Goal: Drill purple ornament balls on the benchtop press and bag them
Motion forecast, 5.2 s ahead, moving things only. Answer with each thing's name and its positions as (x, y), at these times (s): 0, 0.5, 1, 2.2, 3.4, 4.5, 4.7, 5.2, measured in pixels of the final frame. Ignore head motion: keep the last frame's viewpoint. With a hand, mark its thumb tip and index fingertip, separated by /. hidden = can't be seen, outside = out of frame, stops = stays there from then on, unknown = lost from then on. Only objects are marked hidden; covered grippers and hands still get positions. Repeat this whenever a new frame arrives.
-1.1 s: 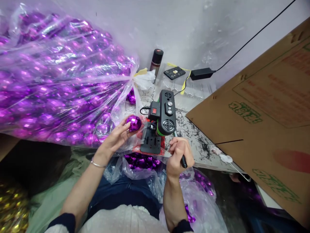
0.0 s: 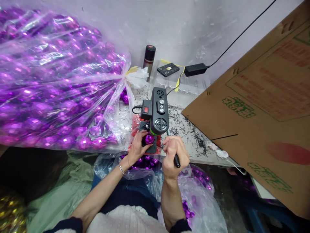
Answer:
purple ornament ball: (125, 96) (125, 96) (125, 96) (127, 99) (143, 135) (149, 138) stops
black drill press lever: (176, 158) (165, 160) (163, 160) (167, 160) (170, 160) (166, 161) stops
left hand: (151, 142)/(147, 133) (151, 144)/(147, 134) (151, 143)/(148, 134) (132, 105)/(129, 97) (146, 139)/(141, 130) (152, 144)/(146, 133) stops
right hand: (170, 141)/(161, 151) (163, 151)/(155, 154) (164, 152)/(155, 155) (166, 148)/(156, 155) (167, 147)/(158, 153) (165, 152)/(156, 154) stops

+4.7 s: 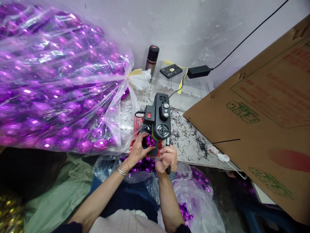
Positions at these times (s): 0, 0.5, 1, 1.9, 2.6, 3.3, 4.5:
purple ornament ball: (151, 140) (151, 141) (149, 152) hidden hidden hidden hidden
purple ornament ball: hidden hidden hidden (126, 92) (138, 139) (147, 137) (150, 140)
black drill press lever: (168, 165) (168, 164) (178, 165) (171, 165) (173, 164) (173, 165) (170, 166)
left hand: (153, 146)/(148, 135) (153, 146)/(148, 135) (151, 158)/(149, 145) (128, 97)/(126, 89) (136, 139)/(136, 133) (147, 143)/(144, 132) (153, 146)/(149, 133)
right hand: (168, 157)/(158, 158) (168, 157)/(158, 159) (173, 149)/(164, 159) (169, 152)/(159, 159) (172, 150)/(161, 158) (171, 152)/(161, 157) (169, 154)/(159, 158)

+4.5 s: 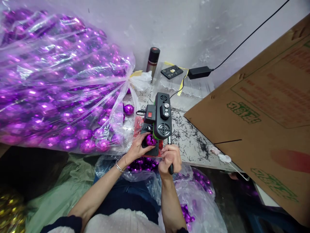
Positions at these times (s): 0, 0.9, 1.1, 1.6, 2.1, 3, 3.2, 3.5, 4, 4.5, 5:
purple ornament ball: (129, 110) (129, 110) (129, 110) (129, 110) (129, 107) (145, 139) (148, 141) (150, 140) stops
black drill press lever: (170, 165) (169, 163) (169, 163) (179, 160) (171, 163) (174, 164) (174, 164) (174, 165) (170, 164) (169, 164) (165, 162)
left hand: (153, 146)/(150, 134) (154, 145)/(151, 134) (154, 145)/(151, 133) (152, 153)/(151, 140) (133, 108)/(135, 103) (150, 144)/(144, 133) (151, 144)/(148, 133) (153, 144)/(151, 132) stops
right hand: (170, 153)/(160, 158) (169, 155)/(160, 158) (169, 155)/(160, 157) (176, 146)/(166, 155) (171, 151)/(162, 158) (173, 150)/(163, 158) (172, 151)/(162, 158) (171, 151)/(161, 156) (170, 155)/(159, 158) stops

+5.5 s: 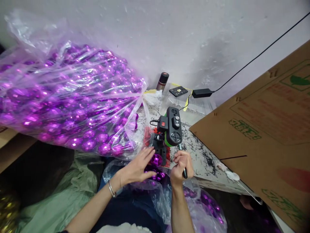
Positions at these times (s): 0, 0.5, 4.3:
black drill press lever: (184, 170) (182, 169) (188, 161)
left hand: (154, 169)/(156, 149) (131, 128)/(132, 121) unknown

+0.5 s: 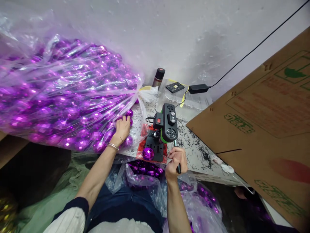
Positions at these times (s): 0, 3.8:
black drill press lever: (178, 165) (184, 157)

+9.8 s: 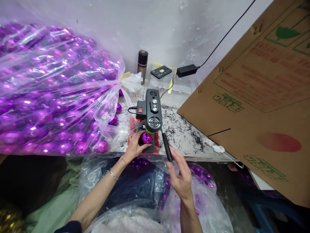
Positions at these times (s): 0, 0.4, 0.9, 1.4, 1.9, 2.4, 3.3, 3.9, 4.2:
purple ornament ball: (147, 138) (147, 138) (147, 137) (146, 138) (147, 139) (146, 173) hidden hidden hidden
purple ornament ball: (113, 120) (113, 120) (113, 120) (113, 120) (113, 120) (113, 120) (121, 122) (144, 138) (146, 137)
black drill press lever: (167, 148) (169, 152) (163, 156) (162, 156) (161, 156) (165, 155) (165, 155) (171, 152) (171, 153)
left hand: (151, 144)/(146, 132) (149, 143)/(146, 131) (150, 143)/(146, 132) (150, 143)/(146, 132) (150, 141)/(147, 131) (127, 132)/(131, 125) (120, 120)/(118, 115) (145, 141)/(142, 132) (147, 141)/(145, 132)
right hand: (167, 162)/(167, 149) (159, 148)/(155, 147) (161, 152)/(155, 154) (161, 152)/(155, 155) (159, 150)/(153, 154) (163, 145)/(157, 155) (161, 145)/(155, 154) (165, 139)/(159, 149) (165, 140)/(158, 149)

